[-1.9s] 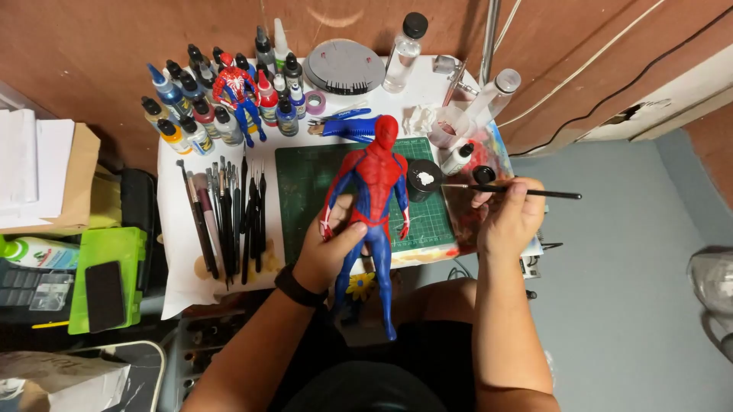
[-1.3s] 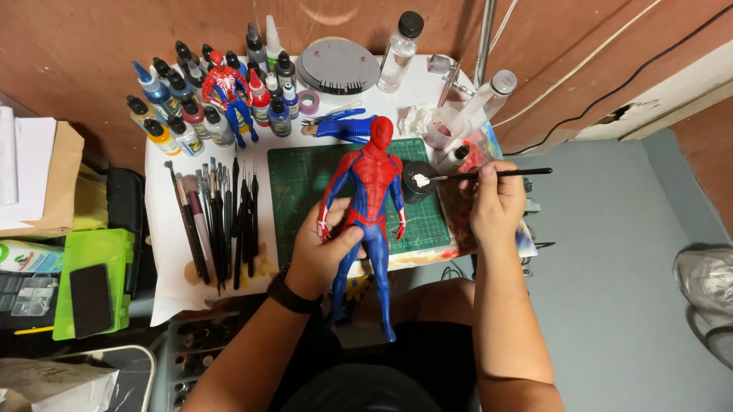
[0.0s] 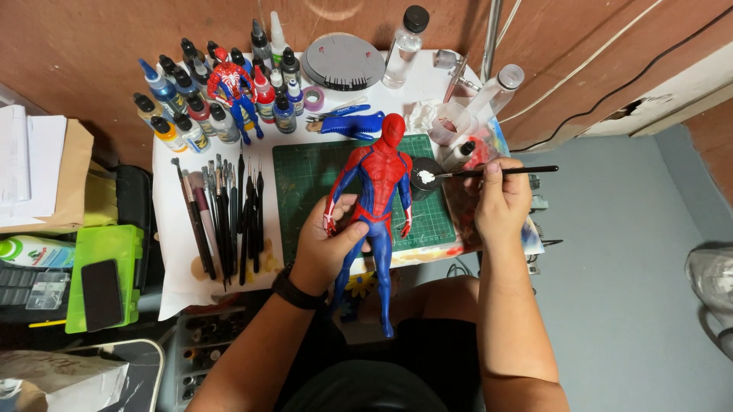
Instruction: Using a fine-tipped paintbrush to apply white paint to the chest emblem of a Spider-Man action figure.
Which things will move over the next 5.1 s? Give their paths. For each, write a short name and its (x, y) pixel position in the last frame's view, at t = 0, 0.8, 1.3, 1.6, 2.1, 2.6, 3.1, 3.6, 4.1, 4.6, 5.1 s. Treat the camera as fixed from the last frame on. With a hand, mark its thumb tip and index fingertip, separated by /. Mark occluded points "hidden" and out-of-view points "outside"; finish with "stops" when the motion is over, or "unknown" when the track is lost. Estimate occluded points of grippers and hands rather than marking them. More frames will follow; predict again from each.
large Spider-Man action figure: (373, 215) (369, 212) (370, 214) (371, 211) (368, 210) (369, 212) (369, 212) (373, 219) (394, 236) (416, 233) (415, 226)
fine-tipped black paintbrush: (497, 172) (488, 182) (487, 191) (493, 198) (496, 198) (497, 199) (497, 201) (505, 234) (517, 287) (467, 298) (465, 317)
left hand: (367, 223)/(359, 199) (369, 229)/(355, 191) (371, 228)/(358, 190) (368, 226)/(355, 188) (367, 228)/(354, 192) (367, 229)/(356, 194) (367, 229)/(356, 194) (375, 236)/(356, 199) (397, 257)/(382, 218) (418, 256)/(401, 211) (397, 240)/(406, 208)
right hand: (496, 162)/(485, 168) (508, 192)/(499, 183) (507, 198)/(501, 190) (498, 200)/(494, 191) (497, 202)/(496, 191) (500, 200)/(497, 191) (498, 203)/(495, 193) (513, 238)/(510, 224) (509, 297)/(510, 284) (432, 290)/(454, 282) (419, 302)/(455, 304)

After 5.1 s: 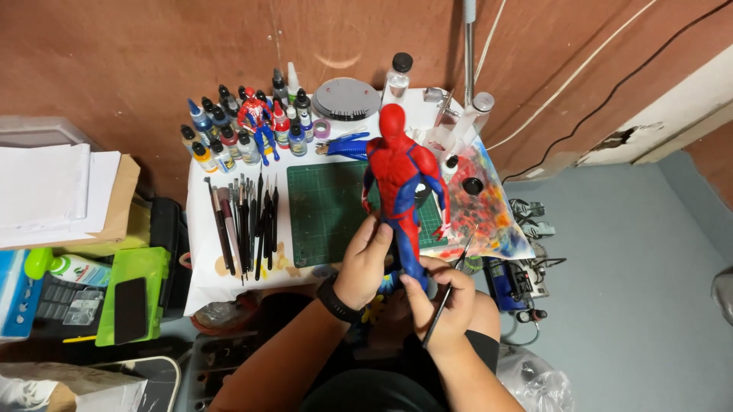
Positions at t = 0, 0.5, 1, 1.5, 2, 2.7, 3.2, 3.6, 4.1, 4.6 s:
large Spider-Man action figure: (401, 214) (384, 203) (376, 202) (380, 205) (382, 210) (396, 220) (392, 218) (375, 197) (376, 182) (394, 174)
fine-tipped black paintbrush: (448, 292) (419, 290) (453, 300) (470, 293) (496, 286) (508, 312) (511, 313) (509, 322) (484, 314) (491, 323)
left hand: (385, 224)/(394, 201) (358, 210)/(407, 227) (371, 212)/(392, 226) (378, 218)/(394, 230) (400, 239)/(391, 215) (398, 252)/(415, 236) (394, 253)/(409, 233) (366, 241)/(403, 209) (382, 220)/(415, 199) (369, 211)/(428, 197)
right hand: (409, 282)/(438, 281) (384, 283)/(407, 277) (444, 306)/(433, 281) (470, 303)/(474, 274) (493, 289)/(503, 270) (489, 304)/(501, 291) (488, 301)/(493, 289) (483, 308)/(489, 300) (466, 312)/(466, 299) (478, 321)/(483, 308)

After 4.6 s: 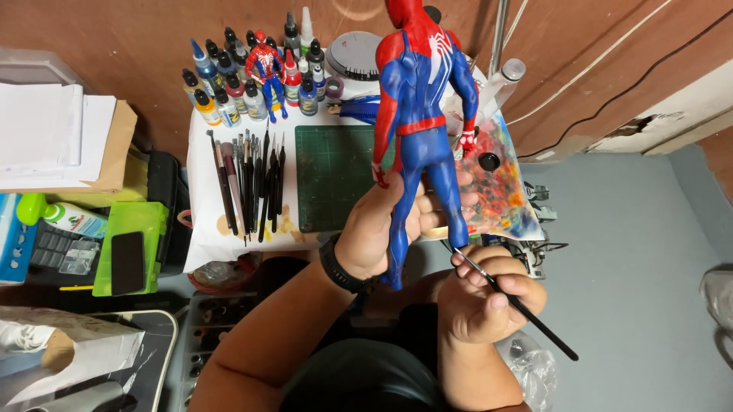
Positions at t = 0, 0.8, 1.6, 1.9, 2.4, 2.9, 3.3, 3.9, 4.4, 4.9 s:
large Spider-Man action figure: (421, 135) (342, 149) (345, 107) (322, 118) (340, 121) (390, 183) (391, 191) (392, 194) stops
fine-tipped black paintbrush: (512, 300) (560, 281) (543, 284) (519, 280) (524, 279) (522, 302) (486, 303) (488, 303) (493, 301) (487, 307)
left hand: (392, 173)/(454, 164) (378, 206)/(397, 158) (382, 144)/(375, 130) (364, 140)/(348, 134) (365, 168)/(375, 139) (408, 229)/(407, 194) (413, 233)/(403, 200) (415, 234)/(401, 195) (416, 237)/(399, 195) (420, 240)/(399, 196)
right hand: (498, 297)/(504, 284) (539, 266)/(543, 254) (511, 260)/(512, 256) (494, 263)/(495, 260) (499, 267)/(500, 259) (489, 280)/(493, 270) (463, 273)/(467, 266) (455, 262)/(466, 262) stops

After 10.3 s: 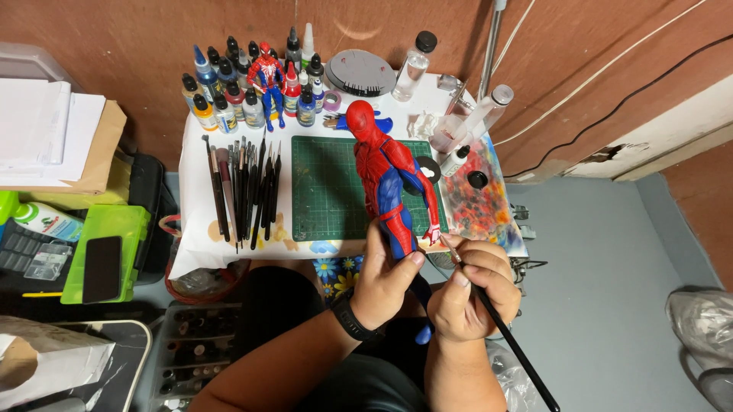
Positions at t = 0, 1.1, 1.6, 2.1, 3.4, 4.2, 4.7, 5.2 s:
large Spider-Man action figure: (393, 214) (362, 183) (368, 166) (371, 167) (416, 219) stops
fine-tipped black paintbrush: (497, 320) (512, 229) (483, 179) (479, 177) (548, 298) stops
left hand: (419, 256)/(401, 210) (378, 216)/(363, 185) (377, 197)/(368, 171) (383, 200)/(372, 174) (411, 260)/(416, 242) (413, 259)/(409, 235) stops
right hand: (465, 271)/(472, 276) (490, 206)/(488, 204) (463, 169)/(461, 169) (458, 170)/(453, 172) (496, 281)/(497, 277) stops

